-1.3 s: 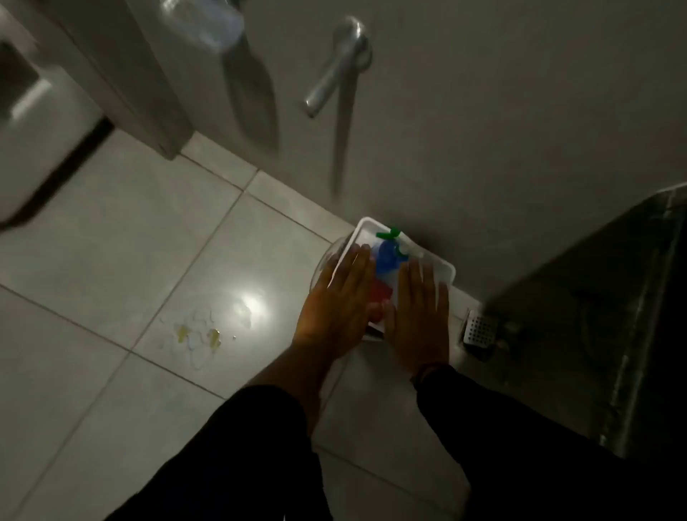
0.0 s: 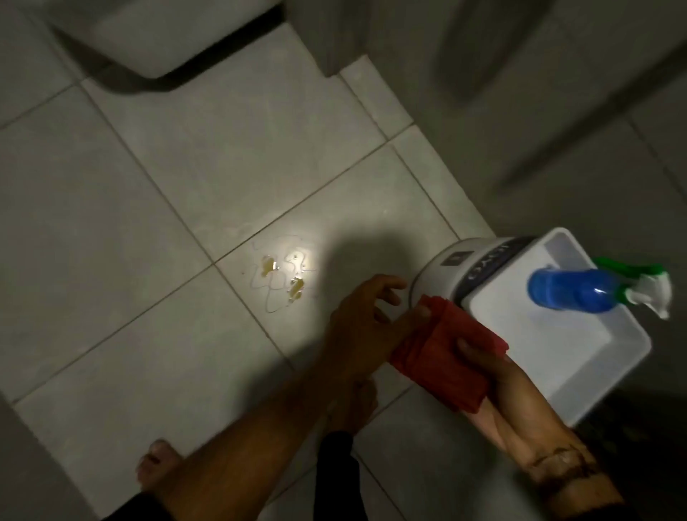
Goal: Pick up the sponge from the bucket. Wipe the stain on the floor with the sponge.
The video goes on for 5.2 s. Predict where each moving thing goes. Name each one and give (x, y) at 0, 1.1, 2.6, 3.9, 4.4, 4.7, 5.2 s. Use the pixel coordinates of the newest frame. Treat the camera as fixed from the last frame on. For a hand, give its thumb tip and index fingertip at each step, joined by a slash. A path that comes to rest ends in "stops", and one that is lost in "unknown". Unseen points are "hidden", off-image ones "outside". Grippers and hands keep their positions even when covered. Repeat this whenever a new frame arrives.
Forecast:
red sponge cloth: (449, 353) (234, 275) (312, 281) (262, 328) (280, 337) (268, 290) (244, 294)
left hand: (406, 306)/(390, 282) (217, 303)/(200, 280) stops
right hand: (449, 340)/(428, 314) (233, 292)/(231, 261) (305, 281)/(319, 256) (264, 346)/(255, 321) (288, 340)/(283, 321) (262, 301)/(274, 274) (248, 308)/(243, 282)

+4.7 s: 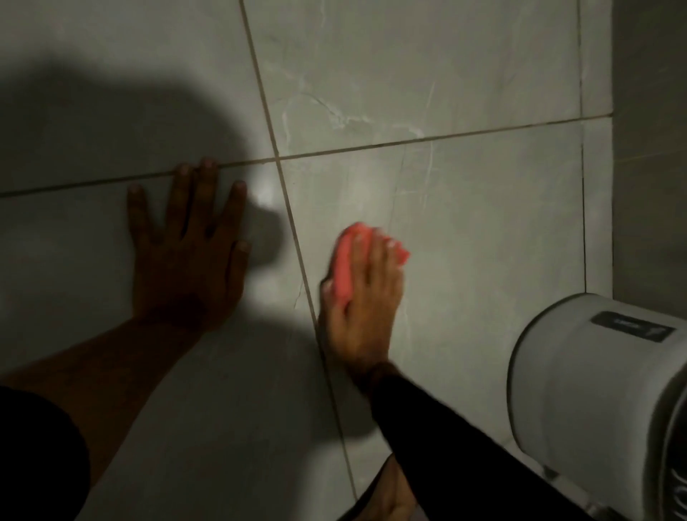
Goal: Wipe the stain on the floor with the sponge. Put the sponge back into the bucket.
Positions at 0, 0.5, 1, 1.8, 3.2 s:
red sponge cloth: (363, 261) (313, 250) (341, 162) (418, 353) outside
left hand: (239, 242)/(229, 182) (236, 242)/(227, 181) (236, 244)/(229, 183) (317, 295)/(279, 237) outside
right hand: (336, 274)/(371, 235) (304, 276)/(314, 224) (333, 187)/(340, 131) (424, 353)/(418, 335) outside

